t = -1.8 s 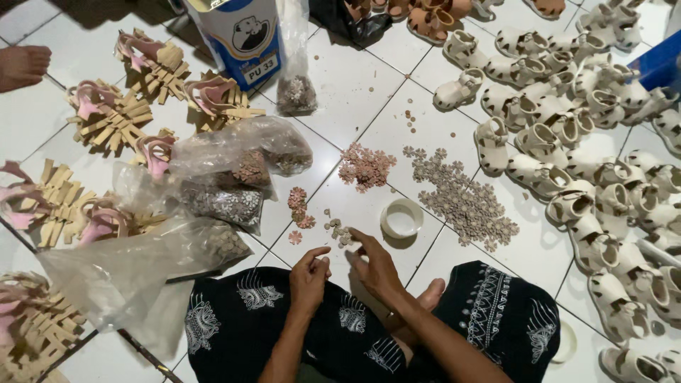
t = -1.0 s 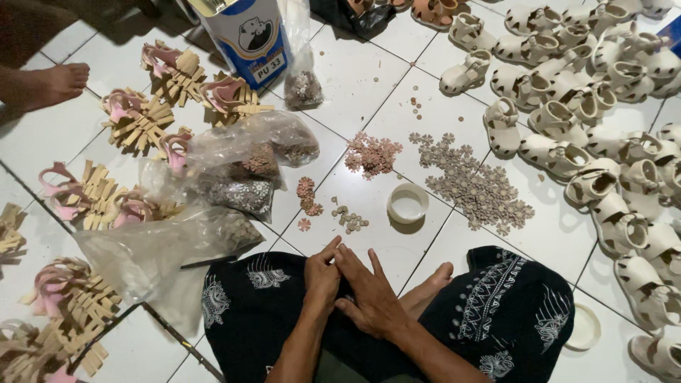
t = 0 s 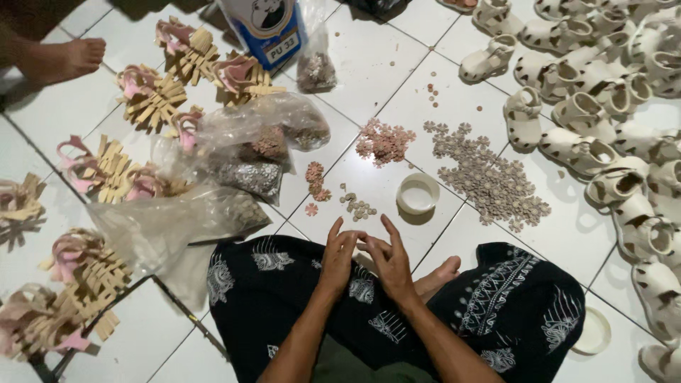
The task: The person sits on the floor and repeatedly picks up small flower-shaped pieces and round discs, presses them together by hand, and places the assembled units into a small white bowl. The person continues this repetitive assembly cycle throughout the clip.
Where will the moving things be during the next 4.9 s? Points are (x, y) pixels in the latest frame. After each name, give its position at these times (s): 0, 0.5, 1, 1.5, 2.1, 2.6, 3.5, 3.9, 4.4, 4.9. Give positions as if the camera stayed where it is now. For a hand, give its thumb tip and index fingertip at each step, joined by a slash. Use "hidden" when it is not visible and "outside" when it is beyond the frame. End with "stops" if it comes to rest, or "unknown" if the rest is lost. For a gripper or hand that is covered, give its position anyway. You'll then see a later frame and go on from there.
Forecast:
pink flower-shaped piece: (311, 210) (311, 210) (315, 211) (319, 208) (327, 220) (336, 233) (364, 242) stops
left hand: (358, 228)/(369, 229) (308, 208)/(305, 201) (322, 209)/(316, 207) (327, 210)/(326, 199) (332, 217)/(336, 211) (336, 233)/(340, 230) (367, 240)/(374, 236) (362, 237)/(370, 237) (363, 237)/(374, 237) (366, 239)/(376, 241)
right hand: (368, 240)/(380, 212) (381, 245)/(388, 223) (385, 244)/(394, 229) (390, 245)/(389, 224) (423, 232)/(425, 214) (403, 213)/(418, 196) (383, 242)/(390, 217) (383, 246)/(380, 226) (380, 262)/(370, 242) (380, 262)/(369, 239)

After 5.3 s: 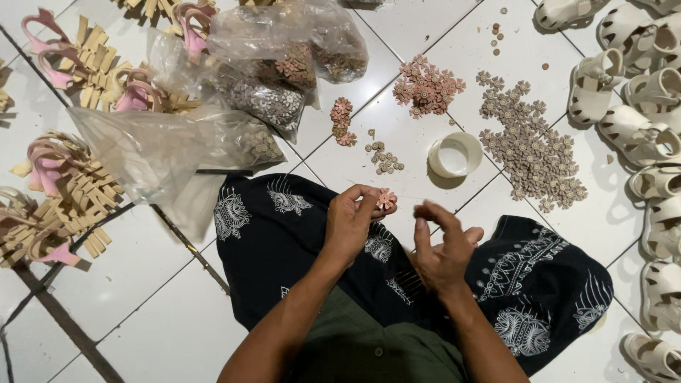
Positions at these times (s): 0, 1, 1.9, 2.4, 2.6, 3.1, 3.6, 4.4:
pink flower-shaped piece: (386, 199) (364, 205) (391, 205) (394, 207) (396, 208) (400, 211) (399, 215) (394, 220)
left hand: (376, 191)/(386, 197) (353, 198)/(365, 202) (378, 197)/(389, 200) (388, 200)/(398, 203) (390, 200)/(401, 204) (389, 203)/(400, 209) (392, 205)/(402, 209) (381, 200)/(404, 212)
right hand: (419, 222)/(428, 204) (374, 158)/(369, 146) (411, 212)/(428, 184) (408, 208)/(426, 186) (409, 210)/(426, 187) (414, 205)/(427, 183) (413, 209)/(425, 187) (404, 215)/(420, 188)

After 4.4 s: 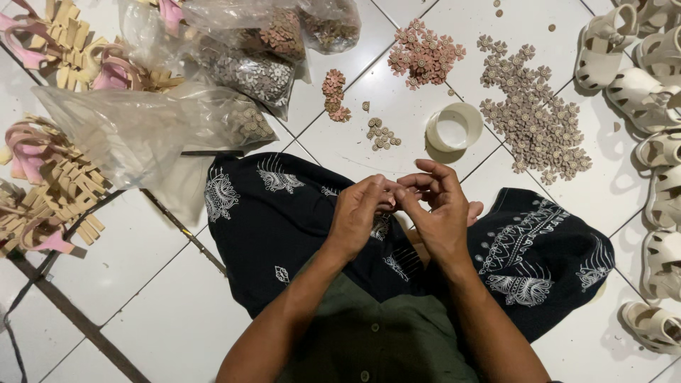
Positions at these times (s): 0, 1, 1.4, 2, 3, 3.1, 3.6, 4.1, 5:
pink flower-shaped piece: (392, 197) (388, 194) (391, 192) (393, 191) (396, 201) (396, 201) (399, 188) (419, 48) hidden
left hand: (378, 178)/(402, 189) (384, 183)/(396, 186) (391, 190)/(388, 186) (375, 179)/(393, 183) (396, 205)/(397, 190) (399, 206)/(397, 178) (403, 207)/(377, 157) (389, 200)/(389, 187) (336, 136)/(338, 160)
right hand: (402, 192)/(418, 163) (399, 190)/(412, 164) (401, 191)/(416, 162) (414, 188)/(427, 164) (405, 191)/(413, 164) (405, 190)/(413, 162) (409, 178)/(420, 146) (414, 45)/(425, 19) (434, 170)/(438, 150)

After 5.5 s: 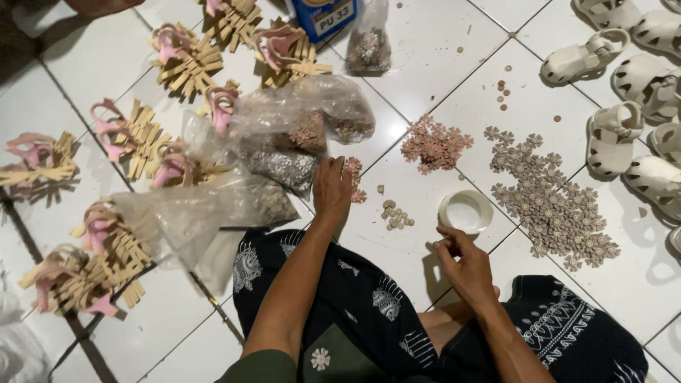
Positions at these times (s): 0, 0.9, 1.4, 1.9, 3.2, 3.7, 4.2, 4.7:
pink flower-shaped piece: (351, 165) (374, 207) (384, 232) (385, 239) (410, 257) stops
left hand: (349, 164)/(343, 151) (374, 203)/(374, 199) (379, 230)/(385, 226) (380, 244)/(384, 238) (405, 249)/(415, 245) stops
right hand: (437, 246)/(439, 228) (459, 229)/(462, 220) (437, 218)/(457, 202) (442, 222)/(462, 220) (419, 273)/(415, 254) (417, 276)/(414, 254) (431, 274)/(439, 248) (439, 283)/(444, 258)

